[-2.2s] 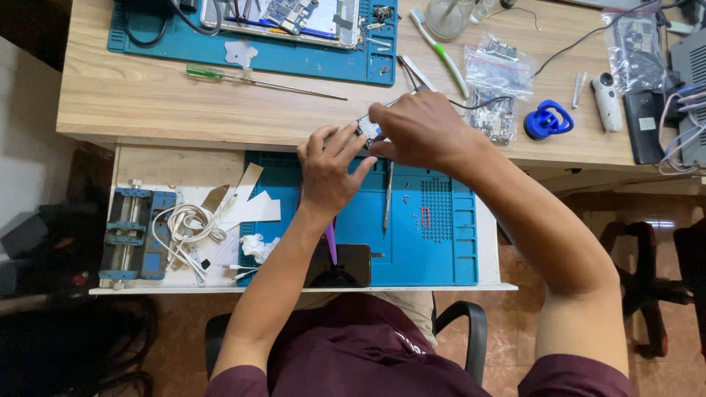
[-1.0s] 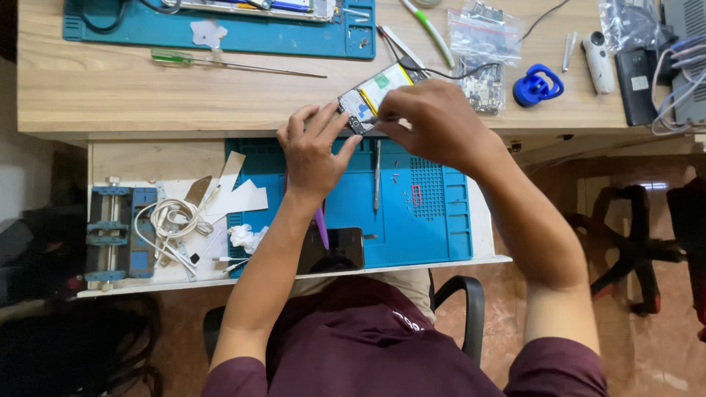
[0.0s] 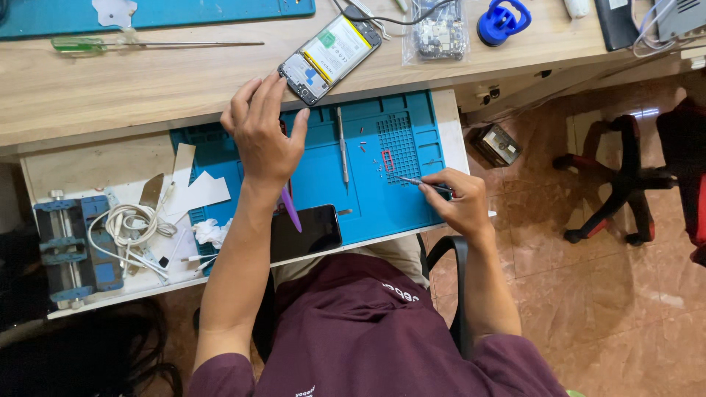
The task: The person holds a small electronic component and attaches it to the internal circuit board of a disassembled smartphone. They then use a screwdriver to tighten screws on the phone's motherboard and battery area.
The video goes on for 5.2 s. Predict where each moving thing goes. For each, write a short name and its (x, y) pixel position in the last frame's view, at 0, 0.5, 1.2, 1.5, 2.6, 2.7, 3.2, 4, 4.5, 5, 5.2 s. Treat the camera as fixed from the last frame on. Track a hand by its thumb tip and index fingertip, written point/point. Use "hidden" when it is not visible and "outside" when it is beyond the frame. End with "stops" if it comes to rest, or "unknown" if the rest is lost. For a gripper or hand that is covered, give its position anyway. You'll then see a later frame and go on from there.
small precision screwdriver: (429, 185) (426, 177) (386, 155) (384, 150) (359, 81) (355, 79) (337, 79) (319, 83) hidden hidden hidden
left hand: (304, 109)/(283, 79) (315, 118)/(300, 94) (341, 137)/(343, 148) (336, 135)/(338, 138) (319, 123)/(299, 84) (318, 123)/(300, 85) (314, 121)/(299, 85) (314, 119)/(298, 83) (307, 106)/(297, 84) stops
right hand: (421, 185)/(422, 182) (419, 177)/(420, 172) (385, 160)/(388, 153) (379, 154)/(380, 145) (365, 81)/(361, 73) (353, 79)/(351, 74) (339, 83)/(337, 81) (318, 84)/(330, 81) (306, 79)/(321, 64) (318, 89)/(308, 56) (310, 82)/(328, 66)

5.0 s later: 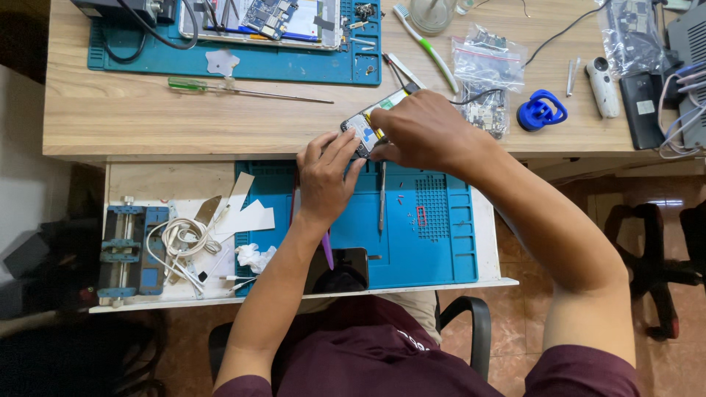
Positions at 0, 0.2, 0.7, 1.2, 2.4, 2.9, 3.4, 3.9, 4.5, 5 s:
small precision screwdriver: hidden hidden hidden hidden (451, 190) (365, 243) (352, 257) (356, 248) (361, 238) (409, 145)
black touchscreen smartphone: (332, 270) (332, 270) (332, 270) (332, 270) (334, 272) (330, 272) (329, 274) (324, 277) (205, 238) (128, 135)
purple toothbrush: (325, 236) (325, 236) (325, 236) (325, 236) (325, 236) (325, 236) (325, 236) (331, 220) (346, 215) (332, 223)
left hand: (363, 159)/(359, 142) (362, 159)/(358, 142) (363, 159)/(359, 143) (363, 160)/(358, 143) (340, 290)/(348, 258) (319, 299)/(314, 255) (319, 301)/(307, 254) (323, 291)/(310, 260) (175, 250)/(177, 246) (102, 145)/(106, 152)
right hand: (378, 150)/(375, 122) (374, 144)/(391, 133) (377, 143)/(389, 135) (382, 148)/(390, 134) (452, 198)/(449, 183) (367, 250)/(355, 243) (356, 273)/(353, 258) (331, 260)/(324, 244) (355, 244)/(347, 238) (411, 154)/(396, 127)

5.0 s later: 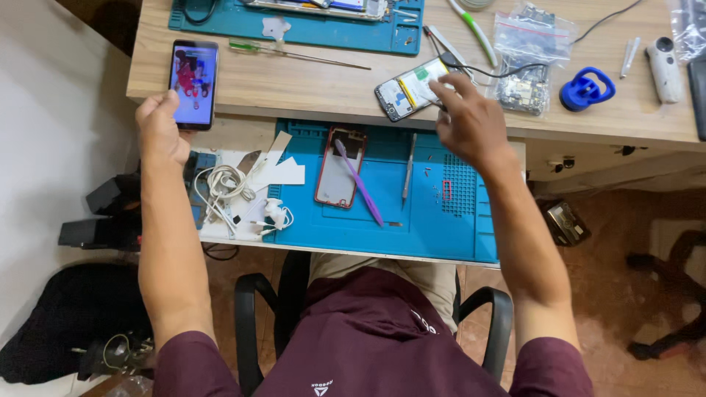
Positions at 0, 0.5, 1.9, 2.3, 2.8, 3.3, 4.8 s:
disassembled smartphone with exposed battery: (421, 87) (418, 98) (497, 183) (467, 201) (444, 216) (447, 208) (400, 229)
small precision screwdriver: (440, 105) (430, 89) (527, 185) (496, 200) (471, 218) (473, 210) hidden
purple toothbrush: (359, 182) (359, 182) (394, 154) (355, 171) (297, 185) stops
slim metal craft knife: (409, 169) (409, 169) (413, 154) (364, 165) (300, 180) (309, 180) (309, 180)
left hand: (172, 89)/(174, 96) (157, 97)/(180, 100) (407, 180)/(405, 172) (361, 201)/(361, 196) (298, 209)/(293, 197) (393, 235)/(392, 233) (312, 203)/(303, 206)
right hand: (442, 115)/(429, 85) (417, 127)/(419, 73) (502, 209)/(522, 150) (473, 228)/(487, 169) (447, 243)/(462, 185) (450, 235)/(466, 176) (404, 257)/(404, 202)

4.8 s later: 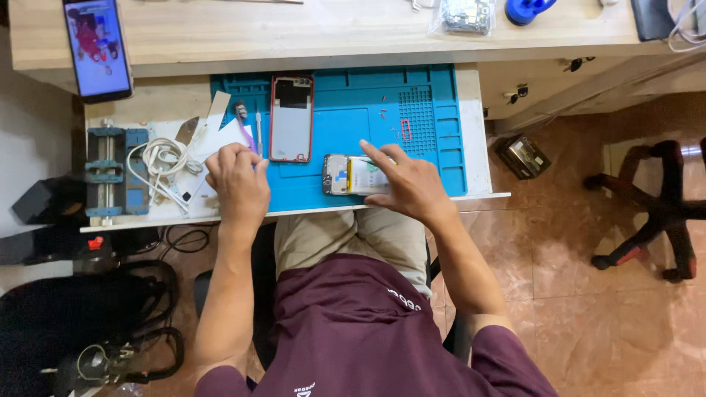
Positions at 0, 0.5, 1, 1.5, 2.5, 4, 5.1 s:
small precision screwdriver: hidden (399, 165) (439, 154) (429, 150) (431, 148) (417, 130) (404, 134)
left hand: (266, 163)/(256, 167) (306, 145)/(303, 149) (374, 142)/(368, 136) (371, 140)/(372, 130) (392, 135)/(392, 135) (369, 126)/(371, 120) (353, 125)/(360, 123)
right hand: (372, 203)/(362, 143) (380, 184)/(382, 136) (430, 154)/(427, 149) (425, 150)/(421, 147) (423, 146)/(419, 140) (417, 133)/(414, 122) (405, 136)/(409, 132)

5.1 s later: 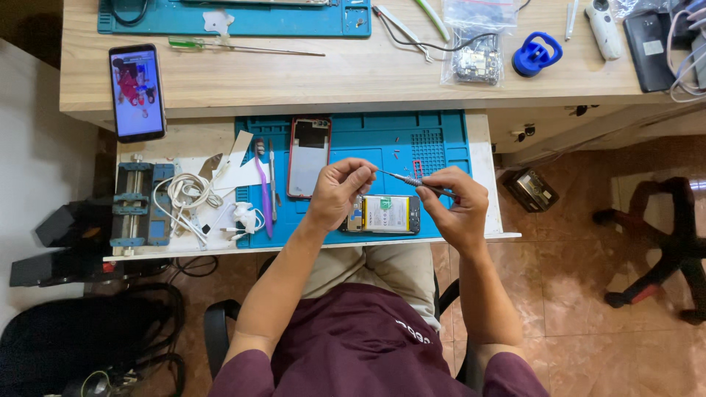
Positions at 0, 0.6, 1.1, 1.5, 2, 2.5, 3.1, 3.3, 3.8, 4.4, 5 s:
small precision screwdriver: (417, 183) (414, 192) (417, 188) (411, 184) (361, 188) (353, 191) hidden hidden hidden hidden hidden
left hand: (368, 170)/(375, 169) (371, 182)/(375, 184) (372, 180)/(370, 186) (352, 178)/(365, 174) (352, 237)/(345, 216) (353, 239)/(344, 213) (353, 238)/(345, 213) (355, 237)/(347, 212) (354, 234)/(349, 214) (352, 226)/(349, 214) (352, 226)/(350, 214)
right hand: (418, 185)/(422, 181) (409, 192)/(413, 188) (409, 192)/(421, 171) (407, 184)/(415, 178) (365, 188)/(362, 185) (356, 191)/(355, 191) (330, 191)/(348, 185) (341, 193)/(349, 182) (338, 193)/(350, 183) (346, 189)/(344, 182) (342, 192)/(351, 182)

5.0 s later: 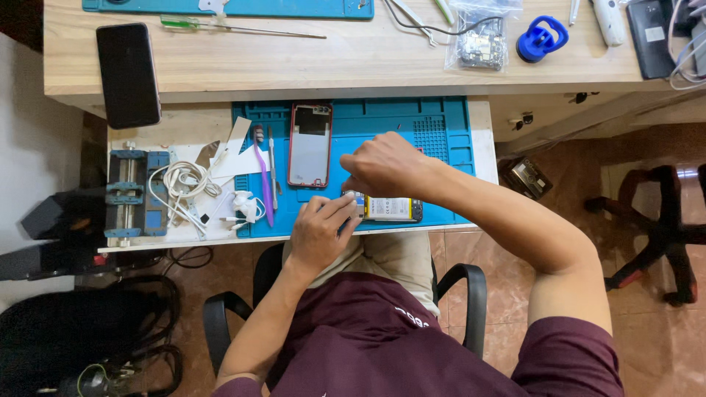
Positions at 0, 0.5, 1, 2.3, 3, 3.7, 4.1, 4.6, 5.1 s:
small precision screwdriver: hidden (352, 177) (351, 179) (350, 179) (462, 178) (440, 182) (442, 187) (423, 186) (398, 183)
left hand: (358, 216)/(356, 204) (360, 216)/(356, 206) (361, 218)/(356, 205) (358, 216)/(356, 204) (377, 222)/(379, 189) (380, 217)/(384, 182) (389, 182)/(390, 172) (374, 168)/(374, 172) (351, 167)/(352, 171)
right hand: (348, 182)/(357, 171) (353, 188)/(341, 165) (348, 182)/(350, 172) (345, 187)/(347, 175) (449, 174)/(455, 171) (435, 179)/(438, 179) (433, 186)/(440, 185) (419, 185)/(427, 182) (393, 181)/(400, 177)

